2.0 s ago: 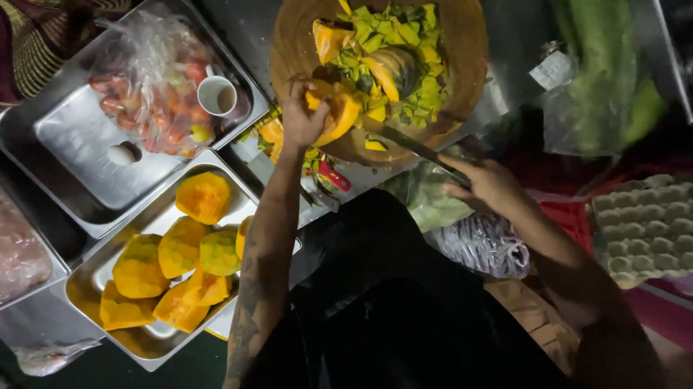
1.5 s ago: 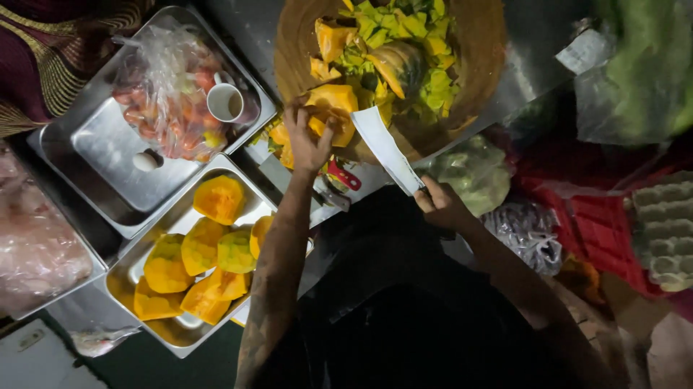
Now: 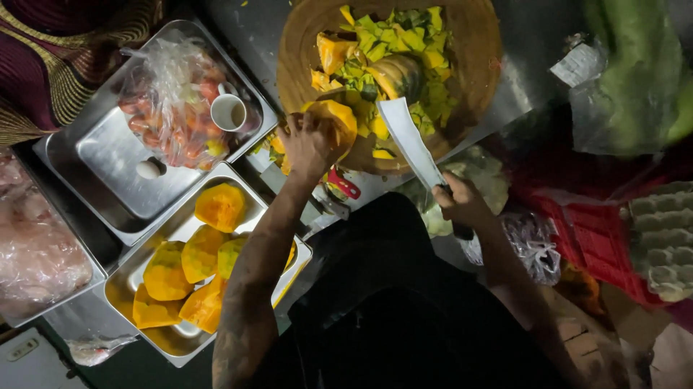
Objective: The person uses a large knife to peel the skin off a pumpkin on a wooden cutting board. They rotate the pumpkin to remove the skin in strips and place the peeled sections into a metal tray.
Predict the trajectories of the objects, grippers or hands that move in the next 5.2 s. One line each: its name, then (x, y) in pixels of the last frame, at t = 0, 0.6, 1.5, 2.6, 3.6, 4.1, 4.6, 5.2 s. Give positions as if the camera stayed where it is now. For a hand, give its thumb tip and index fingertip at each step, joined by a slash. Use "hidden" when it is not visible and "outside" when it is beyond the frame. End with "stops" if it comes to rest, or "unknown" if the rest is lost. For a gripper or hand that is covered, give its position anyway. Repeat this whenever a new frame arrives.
large cleaver knife: (413, 146) (411, 167) (418, 174) (363, 110) (387, 158) (388, 156) (385, 159) (417, 143)
peeled orange pumpkin piece: (330, 128) (336, 131) (299, 113) (316, 140) (315, 127) (300, 116) (335, 134) (346, 150)
left hand: (342, 143)/(328, 128) (336, 148)/(335, 136) (408, 107)/(402, 98) (315, 140)/(291, 110) (319, 120)/(280, 96) (308, 123)/(317, 95) (344, 160)/(338, 122) (373, 143)/(368, 128)
right hand: (432, 187)/(439, 196) (421, 208)/(424, 207) (394, 185)/(396, 179) (386, 146)/(391, 135) (410, 200)/(408, 195) (408, 200)/(412, 195) (399, 198)/(409, 199) (386, 182)/(384, 162)

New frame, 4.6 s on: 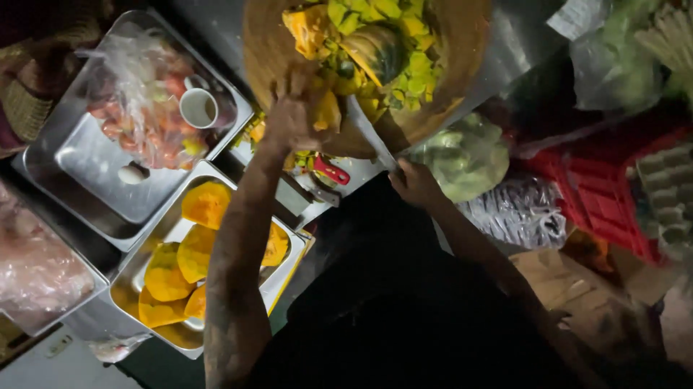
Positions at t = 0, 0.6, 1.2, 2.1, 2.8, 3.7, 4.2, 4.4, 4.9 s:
large cleaver knife: (371, 135) (407, 117) (360, 130) (356, 138) (332, 126) (325, 96) (353, 104) (358, 111) (353, 121)
peeled orange pumpkin piece: (316, 110) (330, 127) (323, 162) (323, 139) (315, 137) (311, 121) stops
left hand: (327, 137)/(319, 97) (356, 119)/(352, 103) (335, 166)/(311, 152) (329, 143)/(308, 129) (331, 145)/(308, 128) (327, 138)/(301, 95) (321, 152)/(325, 128) (328, 157)/(301, 122) (325, 139)/(298, 98)
right hand: (386, 176)/(397, 176) (376, 158)/(373, 138) (390, 177)/(396, 163) (371, 168)/(379, 161) (360, 173)/(372, 165) (360, 138)/(359, 128) (373, 150)/(374, 138) (374, 152)/(383, 141) (376, 170)/(382, 148)

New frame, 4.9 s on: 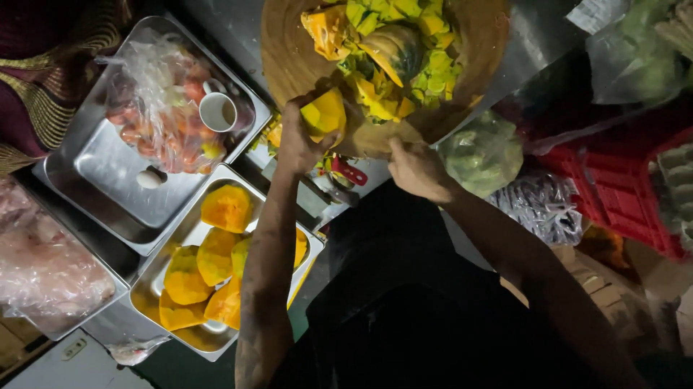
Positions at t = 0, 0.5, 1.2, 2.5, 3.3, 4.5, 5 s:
large cleaver knife: (365, 117) (346, 91) (363, 127) (337, 125) (354, 130) (346, 125) (341, 125)
peeled orange pumpkin piece: (323, 116) (323, 120) (316, 131) (322, 142) (325, 137) (330, 140) (332, 143)
left hand: (340, 137)/(310, 99) (342, 116)/(297, 90) (329, 140)/(283, 117) (343, 151)/(300, 125) (349, 144)/(300, 136) (349, 160)/(329, 125) (348, 155)/(328, 125)
right hand: (391, 163)/(395, 141) (372, 139)/(374, 119) (387, 177)/(385, 161) (368, 166)/(366, 152) (380, 175)/(381, 156) (375, 169)/(372, 153) (366, 173)/(367, 157)

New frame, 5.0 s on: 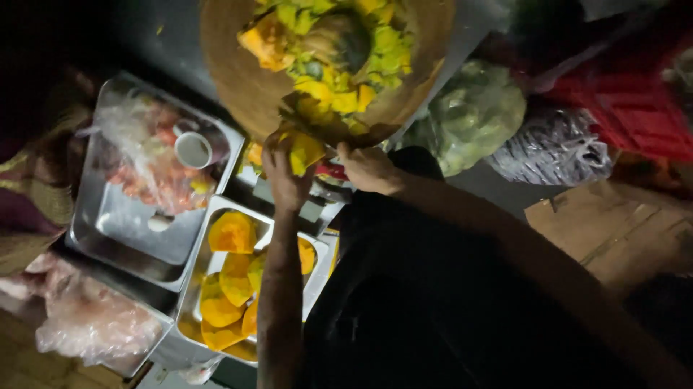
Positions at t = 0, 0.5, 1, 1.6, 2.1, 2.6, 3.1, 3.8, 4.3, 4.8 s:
large cleaver knife: (311, 128) (337, 134) (323, 142) (337, 124) (335, 110) (335, 107) (344, 106) (332, 131) (320, 132) (337, 107)
peeled orange pumpkin piece: (301, 150) (272, 146) (288, 140) (261, 129) (286, 156) (289, 169) (280, 145) (266, 145) (259, 137) (275, 144)
left hand: (321, 157)/(292, 135) (271, 155)/(248, 139) (297, 161)/(284, 138) (289, 136)/(273, 116) (330, 161)/(267, 133) (290, 147)/(275, 147) (268, 106)/(254, 118) (280, 134)/(252, 135) (276, 135)/(242, 136) (254, 157)/(264, 139)
right hand: (349, 167)/(346, 151) (380, 166)/(369, 143) (362, 186)/(359, 168) (359, 151)/(362, 138) (370, 146)/(371, 132) (370, 141)/(372, 129) (374, 138)/(375, 124) (368, 174)/(369, 158) (360, 174)/(359, 163) (370, 152)/(366, 128)

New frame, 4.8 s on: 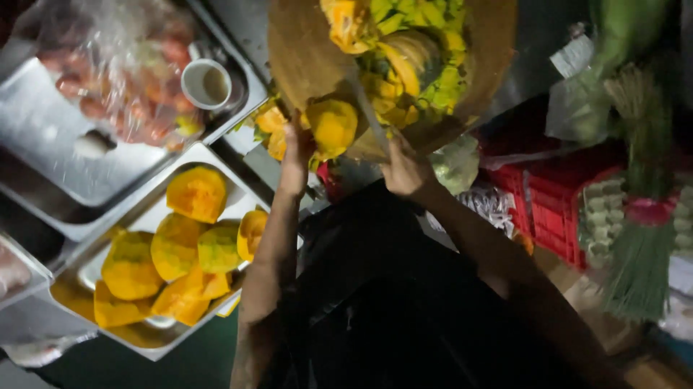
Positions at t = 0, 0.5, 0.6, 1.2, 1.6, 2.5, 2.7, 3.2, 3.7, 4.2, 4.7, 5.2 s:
large cleaver knife: (369, 112) (376, 100) (377, 104) (353, 124) (375, 134) (386, 99) (360, 87) (388, 57) (398, 96) (367, 122) (366, 114) (376, 121)
peeled orange pumpkin piece: (330, 126) (327, 118) (318, 144) (215, 232) stops
green-skinned pumpkin wedge: (410, 59) (410, 59) (410, 59) (410, 59) (413, 55) (360, 64) (296, 96) (340, 93) (340, 120) (354, 127) (351, 127) (354, 120)
orange pumpkin pulp chunk: (348, 23) (348, 23) (348, 23) (348, 23) (348, 23) (348, 23) (348, 23) outside outside stops
left hand: (292, 128)/(296, 112) (330, 135)/(291, 117) (308, 153)/(281, 134) (213, 213)/(181, 203) (418, 73)/(437, 52) (374, 93)/(351, 37) (316, 121)/(274, 75) (335, 124)/(338, 88) (358, 156)/(345, 124) (375, 139)/(351, 109) (366, 138)/(345, 110) (367, 129)/(341, 104)
right hand: (382, 167)/(387, 144) (386, 150)/(385, 138) (390, 145)/(392, 137) (384, 158)/(384, 147) (395, 165)/(395, 147) (406, 132)/(405, 114) (377, 135)/(380, 118) (393, 112)/(399, 95) (415, 148)/(420, 134) (398, 172)/(402, 147) (390, 162)/(393, 142) (397, 165)/(400, 162)

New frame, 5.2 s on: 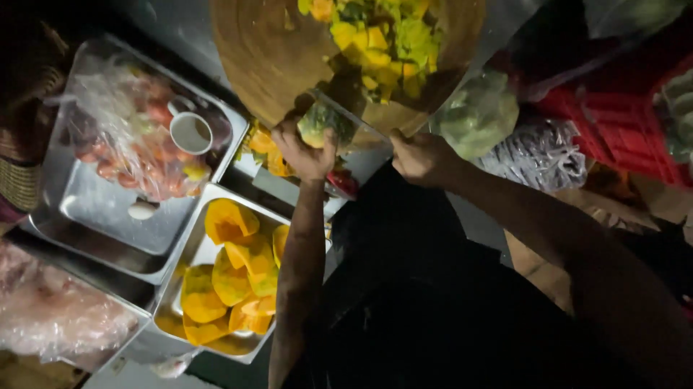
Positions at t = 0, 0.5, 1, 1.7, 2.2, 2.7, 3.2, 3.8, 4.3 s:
large cleaver knife: (350, 117) (332, 105) (351, 107) (355, 121) (346, 116) (328, 100) (307, 99) (349, 122) (341, 116)
green-skinned pumpkin wedge: (325, 125) (323, 129) (325, 124) (324, 132) (321, 134) (317, 134) (319, 142) (322, 141) (320, 130)
left hand: (332, 134)/(299, 119) (329, 134)/(298, 120) (331, 129)/(298, 125) (331, 134)/(302, 124) (325, 136)/(295, 130) (322, 150)/(273, 149) (330, 151)/(290, 142) (342, 157)/(290, 146) (345, 151)/(294, 121)
right hand: (383, 153)/(391, 147) (371, 143)/(370, 127) (390, 155)/(386, 135) (395, 162)/(392, 139) (386, 152)/(380, 133) (372, 141)/(370, 120) (359, 137)/(352, 115) (384, 150)/(385, 136) (385, 153)/(379, 127)

